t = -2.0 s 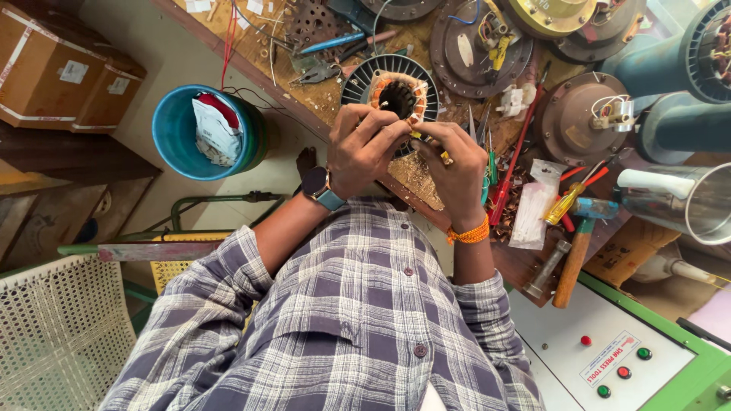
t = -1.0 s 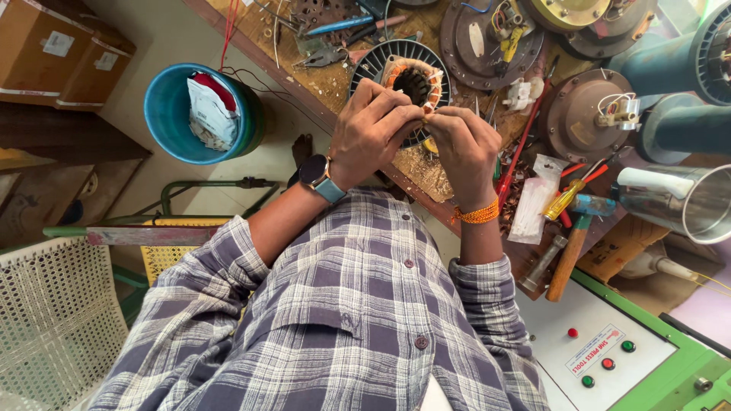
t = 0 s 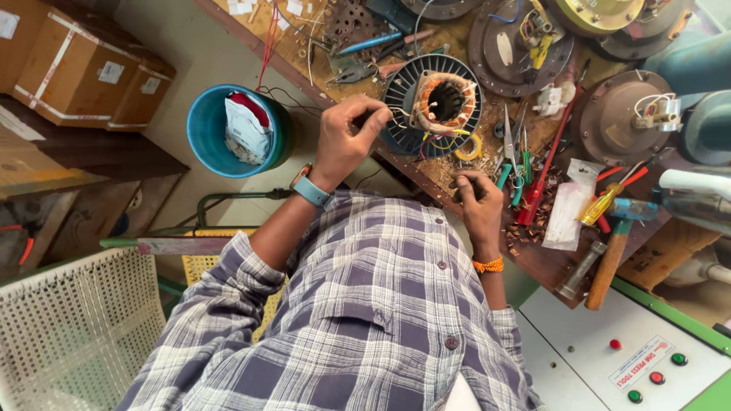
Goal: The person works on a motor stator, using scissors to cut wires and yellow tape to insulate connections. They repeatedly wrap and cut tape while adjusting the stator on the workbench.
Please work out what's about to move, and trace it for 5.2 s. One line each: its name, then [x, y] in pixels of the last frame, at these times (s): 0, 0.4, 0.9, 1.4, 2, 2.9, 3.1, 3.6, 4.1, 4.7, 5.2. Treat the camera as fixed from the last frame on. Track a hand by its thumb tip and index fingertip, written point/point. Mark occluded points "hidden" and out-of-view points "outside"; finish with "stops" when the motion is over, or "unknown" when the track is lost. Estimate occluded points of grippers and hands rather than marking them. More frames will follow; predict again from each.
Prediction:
yellow tape roll: [467, 146] [467, 146] [467, 146] [467, 146] [467, 146] [467, 146] [467, 146] [467, 146] [467, 146] [467, 146] [526, 174]
white stator lead wire: [402, 114] [393, 118] [386, 111] [381, 108] [400, 148] [415, 181] [416, 185] [410, 185] [410, 183] [426, 162] [426, 162]
left hand: [387, 112]/[383, 113] [395, 115]/[412, 89] [372, 126]/[381, 101] [371, 115]/[377, 93] [382, 159]/[387, 146] [411, 141]/[427, 122] [413, 143]/[421, 134] [410, 143]/[411, 138] [407, 147]/[424, 133] [405, 255]/[430, 214] [534, 219]/[567, 187]
right hand: [460, 180]/[457, 177] [440, 191]/[434, 186] [422, 187]/[416, 183] [419, 196]/[416, 190] [428, 184]/[419, 179] [426, 152]/[425, 143] [424, 154]/[421, 146] [421, 157]/[420, 151] [433, 161]/[428, 157] [481, 159]/[495, 153] [549, 184]/[556, 178]

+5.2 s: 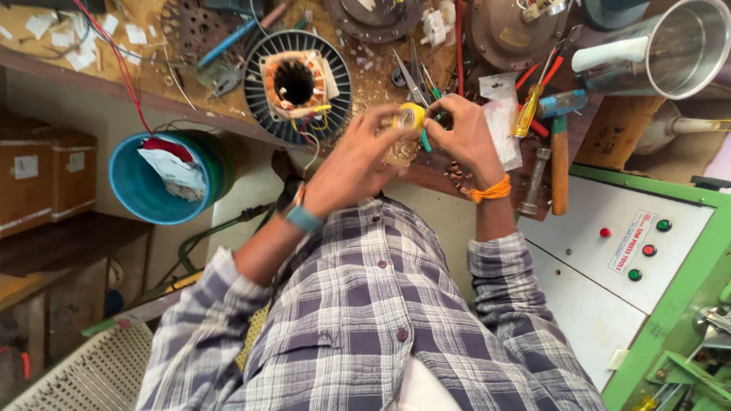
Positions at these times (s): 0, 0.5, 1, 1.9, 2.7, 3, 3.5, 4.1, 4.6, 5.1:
yellow tape roll: [410, 118] [391, 133] [373, 142] [397, 131] [410, 126] [424, 133] [425, 137] [432, 146] [407, 139] [406, 126]
steel scissors: [413, 88] [413, 88] [413, 88] [463, 120] [477, 124] hidden hidden hidden [469, 132] [462, 133]
left hand: [404, 170]/[416, 129] [404, 137]/[388, 111] [377, 138]/[360, 115] [404, 145]/[386, 93] [429, 146]/[399, 71] [443, 162]/[415, 71] [442, 157]/[437, 115] [451, 165]/[468, 143] [429, 146]/[441, 117] [421, 124]/[422, 105]
right hand: [427, 122]/[432, 113] [468, 128]/[468, 126] [419, 131]/[436, 101] [487, 149]/[484, 135] [515, 138]/[521, 127] [446, 146]/[456, 123] [452, 125]/[458, 123] [477, 126]/[483, 122] [489, 166]/[509, 124] [496, 159]/[494, 110]

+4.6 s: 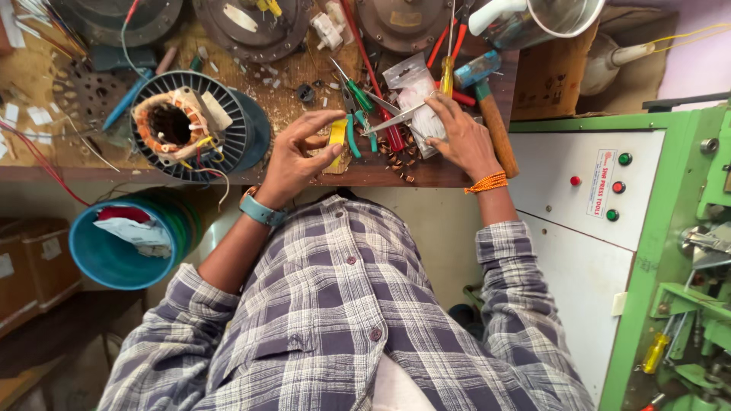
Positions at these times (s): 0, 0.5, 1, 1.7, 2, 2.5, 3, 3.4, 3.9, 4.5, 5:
yellow tape roll: [336, 142] [170, 183] hidden [246, 117] [259, 114] hidden hidden [225, 147] [231, 183] [243, 142] [156, 256]
steel scissors: [402, 116] [394, 120] [412, 134] [401, 135] [401, 137] [401, 138] [407, 133] [418, 102] [389, 103] stops
small strip of yellow tape: hidden hidden hidden hidden hidden hidden [351, 95] [331, 63] [334, 72] [406, 100] [403, 140]
left hand: [338, 145]/[341, 114] [325, 127]/[322, 108] [344, 140]/[347, 99] [342, 136]/[349, 102] [348, 146]/[355, 110] [349, 150]/[358, 113] [350, 147]/[358, 93] [351, 141]/[335, 62] [347, 151]/[337, 67] [329, 141]/[341, 125] [341, 167]/[336, 151]
right hand: [427, 145]/[429, 98] [433, 135]/[413, 89] [440, 174]/[422, 133] [435, 176]/[414, 136] [431, 173]/[419, 139] [435, 172]/[431, 147] [442, 160]/[436, 141] [439, 126]/[438, 111] [349, 85]/[344, 74] [406, 103]/[405, 102] [409, 145]/[405, 142]

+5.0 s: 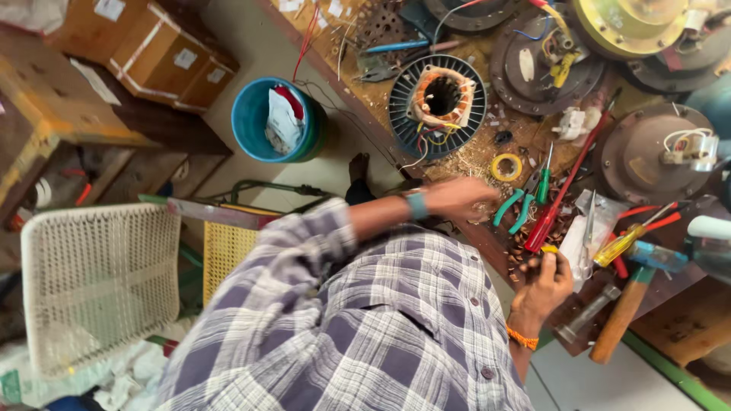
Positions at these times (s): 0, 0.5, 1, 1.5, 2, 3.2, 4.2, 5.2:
small strip of yellow tape: [549, 249] [584, 214] [591, 212] [507, 173] [563, 188] [575, 257] [508, 181] [499, 177]
white stator lead wire: [423, 152] [469, 154] [478, 143] [468, 162] hidden hidden [479, 152] hidden
left hand: [489, 221]/[499, 207] [462, 158]/[450, 160] [476, 149]/[466, 147] [457, 154]/[451, 154] [485, 176]/[487, 163] unknown
right hand: [550, 256]/[548, 251] [586, 219]/[580, 213] [595, 215]/[589, 209] [512, 173]/[507, 174] [567, 192]/[564, 187] [588, 257]/[592, 250] [513, 187]/[541, 174] [506, 183]/[522, 155]

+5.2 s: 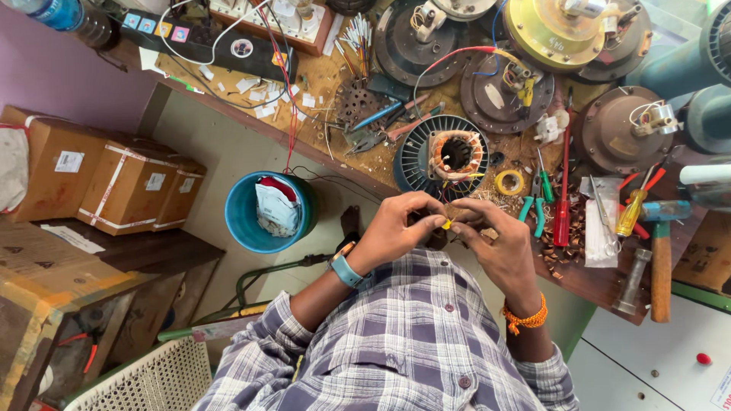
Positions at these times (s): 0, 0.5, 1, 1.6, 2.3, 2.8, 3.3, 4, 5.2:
small strip of yellow tape: [447, 225] [440, 205] [450, 183] [442, 182] [439, 184] [439, 187] [439, 187] [438, 190] [433, 206]
white stator lead wire: hidden hidden [430, 181] hidden hidden hidden [434, 212] [437, 214] hidden
left hand: [440, 219]/[440, 213] [430, 199]/[433, 198] [421, 186]/[425, 180] [423, 184]/[427, 174] [432, 189]/[428, 179] [434, 188]/[432, 186] [432, 189]/[437, 187] [435, 191]/[437, 187] [430, 206]/[427, 204]
right hand: [455, 228]/[459, 200] [445, 217]/[446, 204] [454, 193]/[459, 189] [447, 187]/[452, 181] [444, 190]/[447, 182] [442, 193]/[444, 186] [441, 199]/[443, 196] [445, 199]/[442, 197] [438, 210]/[439, 203]

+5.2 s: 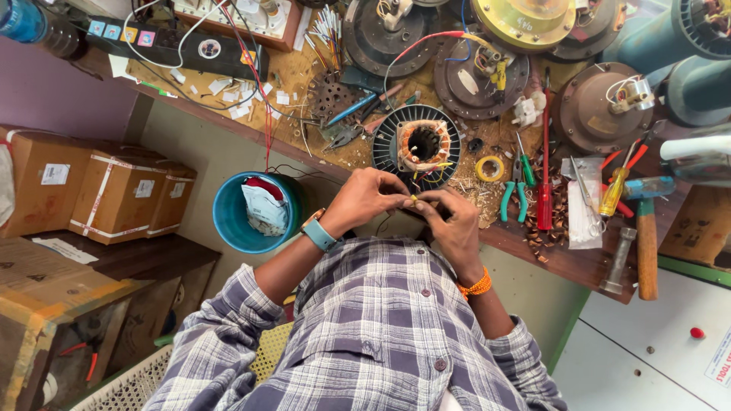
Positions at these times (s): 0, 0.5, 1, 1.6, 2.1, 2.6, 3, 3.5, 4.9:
small strip of yellow tape: [413, 199] [428, 176] [423, 179] [420, 181] [420, 181] [425, 183] [424, 184] [421, 181] [418, 185]
white stator lead wire: hidden hidden hidden hidden hidden [424, 215] [422, 217] [423, 197] [414, 221]
left hand: [410, 199]/[408, 198] [408, 188]/[413, 181] [407, 183]/[416, 178] [413, 184]/[417, 183] [414, 184]/[419, 184] [413, 184]/[426, 180] [411, 180]/[420, 186] [413, 180]/[418, 182] [412, 191]/[416, 188]
right hand: [418, 202]/[420, 196] [435, 182]/[437, 180] [430, 185]/[431, 182] [422, 188]/[423, 183] [424, 190]/[425, 185] [429, 189]/[425, 188] [429, 190]/[425, 191] [418, 196]/[421, 186] [420, 196]/[416, 193]

